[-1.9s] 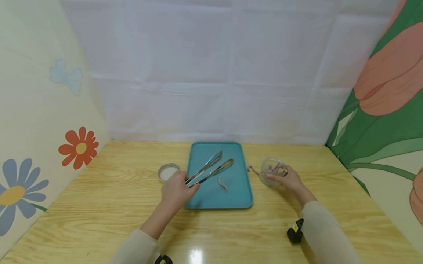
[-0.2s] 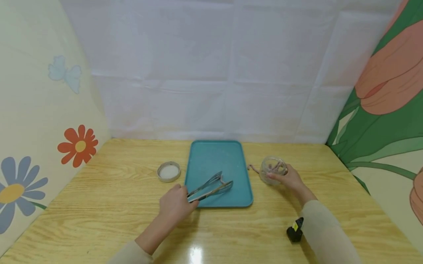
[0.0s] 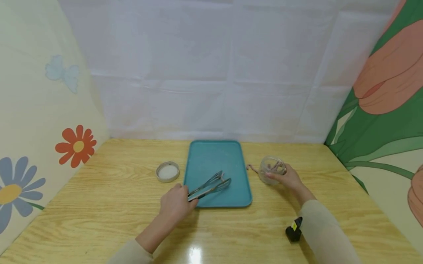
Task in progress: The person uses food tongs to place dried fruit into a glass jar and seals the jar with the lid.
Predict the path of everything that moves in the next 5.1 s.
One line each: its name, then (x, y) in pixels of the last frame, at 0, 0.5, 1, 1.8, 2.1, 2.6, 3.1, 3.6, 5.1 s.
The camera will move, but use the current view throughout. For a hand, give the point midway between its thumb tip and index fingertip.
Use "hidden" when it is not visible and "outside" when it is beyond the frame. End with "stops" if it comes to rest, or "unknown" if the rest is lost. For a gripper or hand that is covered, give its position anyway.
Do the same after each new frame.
metal food tongs: (200, 192) (197, 192) (197, 192) (199, 184) (202, 179) (216, 169) (231, 166) (240, 168) (246, 167)
pink dried fruit strip: (222, 180) (223, 177) (225, 176) (228, 170) (233, 163) (247, 152) (263, 149) (272, 156) hidden
left hand: (184, 201) (183, 199) (182, 200) (185, 193) (190, 188) (203, 178) (218, 175) (227, 175) (231, 176)

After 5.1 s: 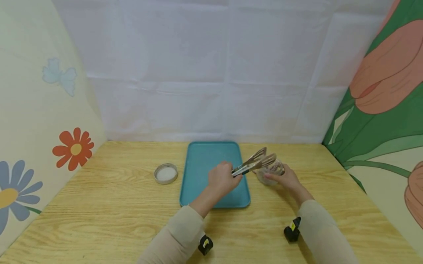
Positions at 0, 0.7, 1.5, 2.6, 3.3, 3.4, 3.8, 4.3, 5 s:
metal food tongs: (244, 168) (238, 165) (224, 161) (226, 161) (229, 161) stops
left hand: (230, 176) (223, 173) (211, 167) (214, 164) (218, 163) (218, 163) (220, 164) stops

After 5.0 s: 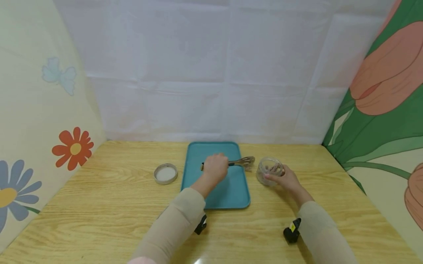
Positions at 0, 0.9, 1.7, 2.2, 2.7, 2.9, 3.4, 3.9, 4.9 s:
metal food tongs: (231, 163) (231, 155) (245, 157) (247, 161) (248, 161) (245, 161) (238, 157) (225, 155) (165, 153)
curled pink dried fruit strip: (249, 166) (252, 153) (270, 156) (272, 160) hidden hidden hidden hidden hidden
left hand: (220, 167) (219, 160) (231, 162) (233, 165) (234, 165) (232, 165) (225, 162) (213, 161) (155, 160)

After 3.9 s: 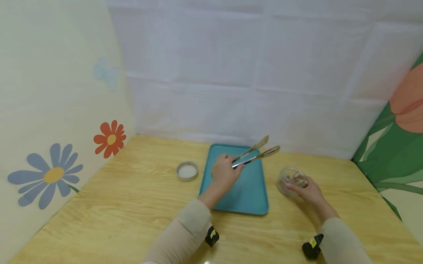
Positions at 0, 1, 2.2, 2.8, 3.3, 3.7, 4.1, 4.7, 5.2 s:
metal food tongs: (245, 158) (188, 151) (157, 164) stops
left hand: (233, 163) (179, 157) (146, 173) (146, 173) (148, 163) (173, 163) (178, 171) stops

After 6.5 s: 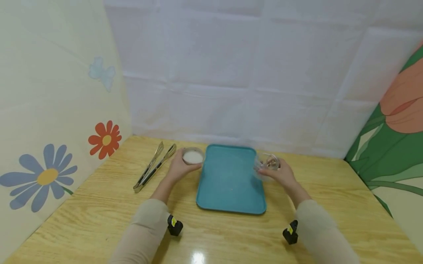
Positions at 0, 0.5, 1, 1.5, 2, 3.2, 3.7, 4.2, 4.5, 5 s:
clear glass jar: (266, 166) (248, 163) (244, 166) (241, 168) (237, 168) (234, 173) stops
round white jar lid: (193, 156) (214, 157) (220, 158) (219, 155) (226, 150) (234, 160) stops
left hand: (188, 157) (207, 157) (215, 161) (213, 153) (223, 147) (234, 163) (234, 162) (235, 161) (234, 163) (237, 160)
right hand: (259, 165) (241, 164) (236, 166) (232, 167) (227, 167) (222, 167) stops

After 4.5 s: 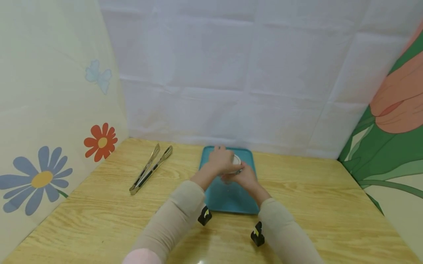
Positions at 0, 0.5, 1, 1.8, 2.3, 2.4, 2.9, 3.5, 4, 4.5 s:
clear glass jar: (231, 174) (231, 174) (231, 175) (229, 175) (229, 175) (230, 175) (231, 174) (231, 175) (231, 175) (240, 169)
round white jar lid: (232, 161) (231, 162) (233, 160) (231, 163) (231, 162) (232, 161) (233, 162) (233, 163) (233, 163) (241, 159)
left hand: (230, 164) (233, 161) (229, 162) (231, 164) (232, 161) (230, 163) (229, 165) (228, 167) (229, 167) (219, 152)
right hand: (219, 169) (220, 167) (222, 170) (218, 169) (218, 168) (218, 168) (220, 169) (220, 170) (220, 169) (232, 164)

